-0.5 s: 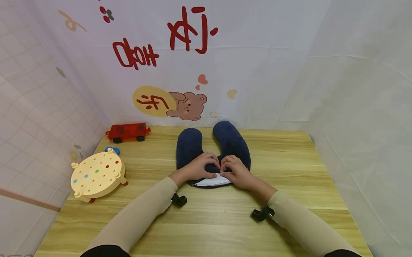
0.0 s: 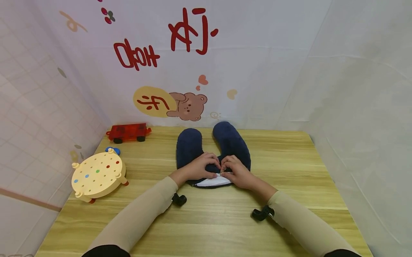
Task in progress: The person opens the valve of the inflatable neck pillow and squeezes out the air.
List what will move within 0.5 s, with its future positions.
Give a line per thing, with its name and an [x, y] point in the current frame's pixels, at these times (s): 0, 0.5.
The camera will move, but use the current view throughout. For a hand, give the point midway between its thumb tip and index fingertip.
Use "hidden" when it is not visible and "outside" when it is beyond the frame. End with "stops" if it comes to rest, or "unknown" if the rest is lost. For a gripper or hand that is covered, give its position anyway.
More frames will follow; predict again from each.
left hand: [218, 174] [200, 149]

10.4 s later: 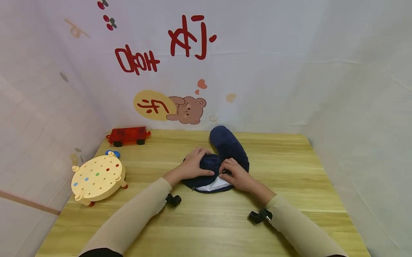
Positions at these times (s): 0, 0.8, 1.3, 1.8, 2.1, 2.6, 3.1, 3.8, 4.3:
left hand: [213, 164] [221, 175] stops
right hand: [220, 176] [221, 174] [225, 161] [223, 149] [220, 146] [215, 148] stops

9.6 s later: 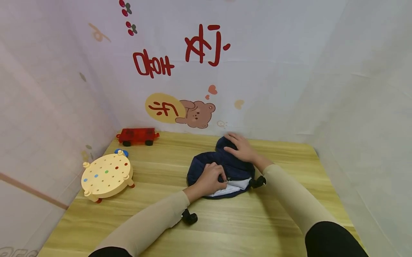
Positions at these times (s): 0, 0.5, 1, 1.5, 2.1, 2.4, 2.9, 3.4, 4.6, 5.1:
right hand: [225, 143] [225, 154] [221, 151] [224, 161] [225, 168] [225, 169] [224, 172] stops

